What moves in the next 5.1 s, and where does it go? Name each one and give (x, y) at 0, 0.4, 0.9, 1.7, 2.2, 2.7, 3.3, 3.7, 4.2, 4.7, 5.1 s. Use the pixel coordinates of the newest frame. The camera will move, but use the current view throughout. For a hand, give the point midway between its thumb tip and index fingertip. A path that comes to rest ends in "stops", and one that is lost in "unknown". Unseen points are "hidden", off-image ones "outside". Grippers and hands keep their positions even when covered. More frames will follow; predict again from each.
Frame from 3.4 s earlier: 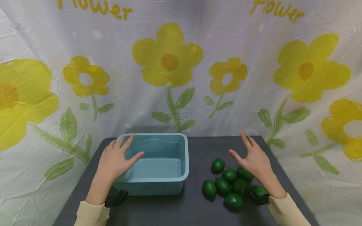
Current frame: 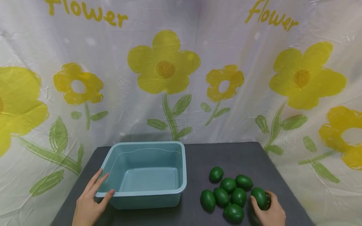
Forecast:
green lime: (259, 198) (242, 184) (225, 173) (211, 161) (201, 158) (195, 156) (183, 158) (179, 158) (173, 160) (171, 163) (169, 178)
right hand: (255, 194) (237, 179) (220, 169) (206, 159) (196, 156) (189, 154) (178, 156) (173, 156) (167, 159) (166, 163) (165, 162)

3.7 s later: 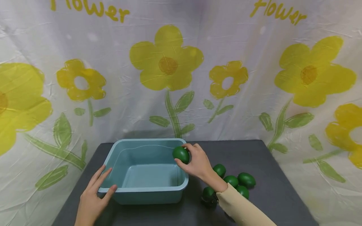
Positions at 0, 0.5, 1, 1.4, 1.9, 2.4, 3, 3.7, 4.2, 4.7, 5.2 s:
green lime: (181, 156) (175, 158) (173, 161) (171, 176) stops
right hand: (175, 153) (169, 156) (168, 160) (168, 159) (168, 158) (187, 141) (208, 144) (216, 161) (215, 170) stops

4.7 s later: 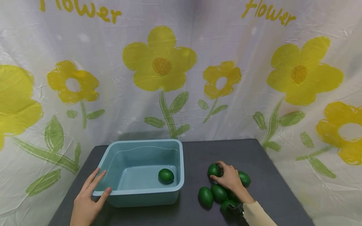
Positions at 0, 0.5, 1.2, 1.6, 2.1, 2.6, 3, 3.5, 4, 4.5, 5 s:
green lime: (215, 171) (215, 171) (215, 161) (210, 154) (205, 142) (193, 142) (179, 148) (173, 156) (170, 159) (168, 175) (168, 175)
right hand: (209, 169) (209, 169) (209, 160) (204, 153) (200, 141) (187, 141) (174, 147) (167, 155) (163, 159) (163, 159) (167, 158)

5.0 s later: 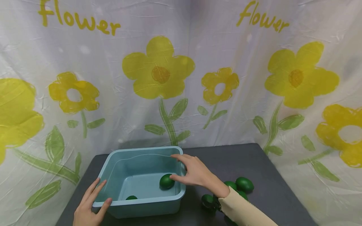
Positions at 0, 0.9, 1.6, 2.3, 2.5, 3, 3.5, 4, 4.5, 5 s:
green lime: (244, 185) (244, 185) (244, 185) (244, 184) (245, 185) (245, 185) (244, 184) (244, 182) (241, 171) (232, 162)
right hand: (167, 165) (211, 157) (235, 164) (236, 178) (238, 180) (241, 182) (240, 182) (240, 178) (238, 169) (231, 161)

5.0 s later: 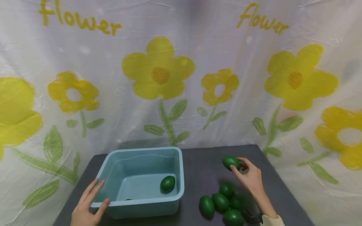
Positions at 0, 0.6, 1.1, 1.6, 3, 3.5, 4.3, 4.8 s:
green lime: (231, 163) (215, 159) (201, 154) (185, 152) (169, 175) stops
right hand: (230, 162) (213, 157) (199, 153) (183, 151) (165, 160) (176, 148) (213, 149) (222, 167)

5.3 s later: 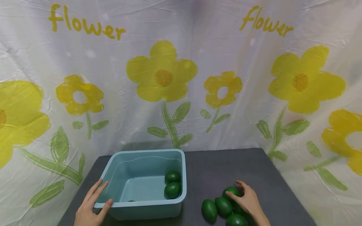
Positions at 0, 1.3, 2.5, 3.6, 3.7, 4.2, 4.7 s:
green lime: (231, 194) (228, 182) (204, 161) (170, 161) (169, 162) (169, 167) (170, 179)
right hand: (228, 185) (223, 178) (199, 159) (167, 159) (165, 160) (165, 165) (165, 164)

